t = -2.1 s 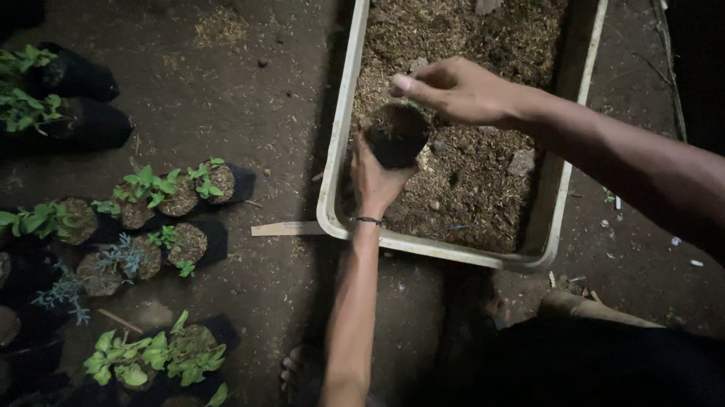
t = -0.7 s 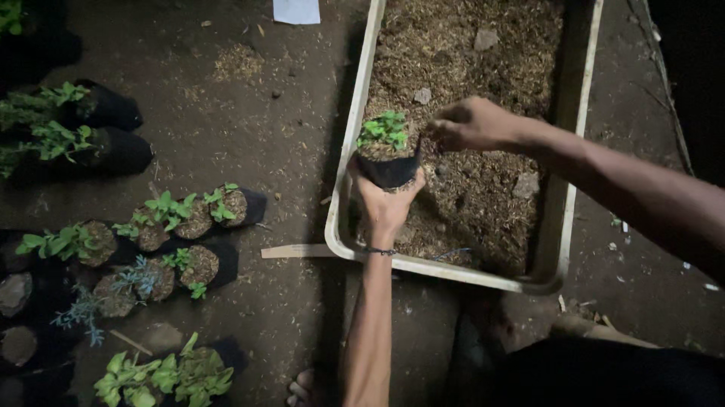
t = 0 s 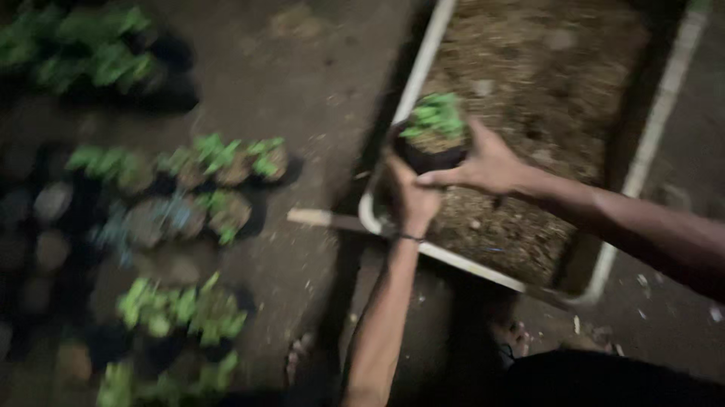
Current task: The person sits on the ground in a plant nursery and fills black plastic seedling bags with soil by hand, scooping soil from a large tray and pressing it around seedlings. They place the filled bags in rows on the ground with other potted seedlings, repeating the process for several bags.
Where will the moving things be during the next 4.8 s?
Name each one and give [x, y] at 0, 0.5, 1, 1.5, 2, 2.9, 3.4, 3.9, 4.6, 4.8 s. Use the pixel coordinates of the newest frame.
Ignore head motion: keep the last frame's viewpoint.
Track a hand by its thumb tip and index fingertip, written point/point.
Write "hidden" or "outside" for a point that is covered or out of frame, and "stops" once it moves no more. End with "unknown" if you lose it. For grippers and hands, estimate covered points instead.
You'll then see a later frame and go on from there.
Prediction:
black seedling bag with bushy small-leaved plant: [434, 136] [396, 107] [284, 207] [276, 208] [271, 205] stops
black seedling bag with tall leafy plant: [156, 86] [156, 86] [156, 86] [156, 86] [156, 86] [156, 86] [156, 86] [166, 67] [373, 82] [416, 118]
left hand: [447, 165]/[395, 132] [364, 182]/[319, 161] [276, 251]/[280, 238] [272, 231]/[285, 222] [268, 230]/[284, 224] [98, 160]/[104, 149] [91, 196]/[107, 183] [76, 256]/[90, 226] [408, 121]/[340, 66] [438, 159]/[397, 88]
right hand: [430, 183]/[451, 117] [379, 173]/[388, 118] [274, 238]/[287, 199] [269, 233]/[283, 185] [272, 233]/[284, 182] [181, 66]/[200, 54] [161, 71]/[188, 76] [172, 51]/[186, 46] [403, 59]/[402, 64] [447, 96]/[447, 93]

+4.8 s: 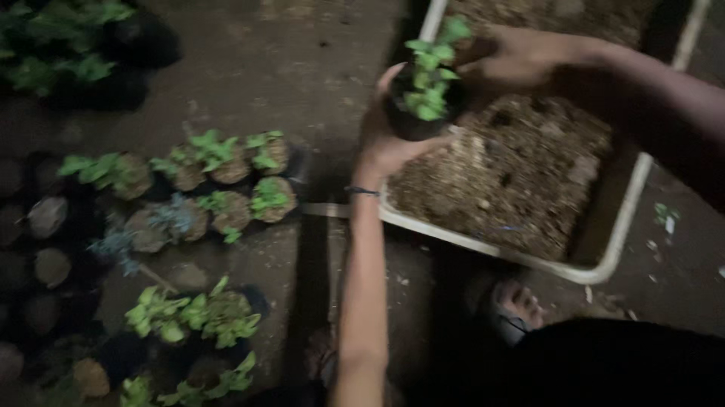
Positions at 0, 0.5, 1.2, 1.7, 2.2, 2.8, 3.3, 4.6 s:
black seedling bag with tall leafy plant: [425, 99] [421, 111] [440, 121] [444, 121] [446, 119] [458, 126] [451, 123] [372, 141]
left hand: [449, 141]/[401, 68] [453, 140]/[419, 100] [468, 149]/[422, 107] [469, 151]/[424, 107] [472, 155]/[459, 121] [479, 168]/[463, 128] [485, 145]/[432, 90] [400, 165]/[355, 124]
right hand: [457, 73]/[454, 70] [466, 188]/[450, 171] [514, 166]/[503, 155] [521, 220]/[499, 195] [518, 204]/[510, 199] [532, 106]/[476, 58] [525, 91]/[494, 76] [439, 105]/[444, 101]

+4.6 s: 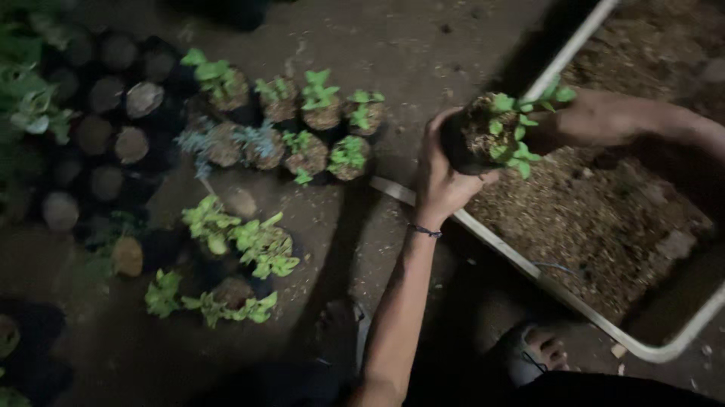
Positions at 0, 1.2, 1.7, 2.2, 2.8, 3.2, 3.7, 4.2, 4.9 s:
black seedling bag with tall leafy plant: [481, 136] [235, 34] [235, 50] stops
black seedling bag with short green plant: outside outside outside outside [467, 8] [528, 60] [564, 72] [600, 99] [583, 144]
left hand: [495, 169]/[468, 115] [478, 157]/[451, 135] [464, 154]/[441, 133] [470, 145]/[452, 129] [489, 42]/outside [570, 95]/[540, 34] [605, 114]/[581, 37] [627, 148]/[612, 78] [582, 187]/[586, 118]
right hand: [543, 128]/[545, 127] [244, 38]/[259, 55] unknown

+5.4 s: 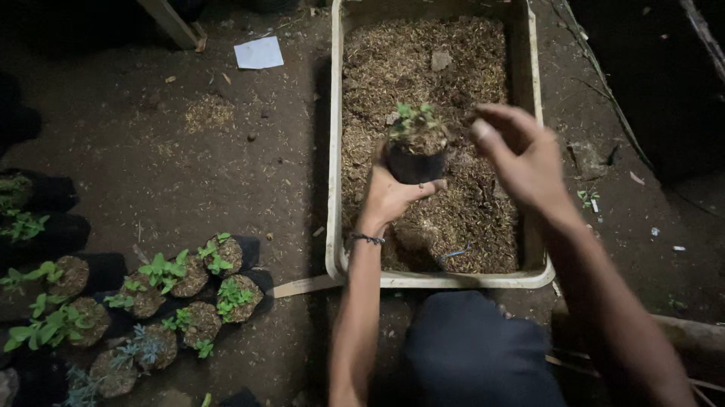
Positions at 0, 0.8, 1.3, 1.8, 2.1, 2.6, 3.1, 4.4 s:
black seedling bag with short green plant: [416, 148] [463, 143] [419, 160] [383, 153] [384, 158] [402, 158] [401, 156] [58, 257]
left hand: [444, 191]/[411, 142] [451, 210]/[421, 145] [440, 198]/[411, 148] [407, 181]/[359, 142] [402, 185]/[355, 148] [385, 175]/[371, 141] [418, 176]/[367, 139] [84, 376]/[87, 339]
right hand: [468, 141]/[473, 114] [445, 174]/[480, 130] [433, 183]/[444, 136] [435, 227]/[425, 208] [445, 223]/[443, 220] [440, 129]/[438, 114] [435, 184]/[452, 137] [138, 254]/[121, 205]

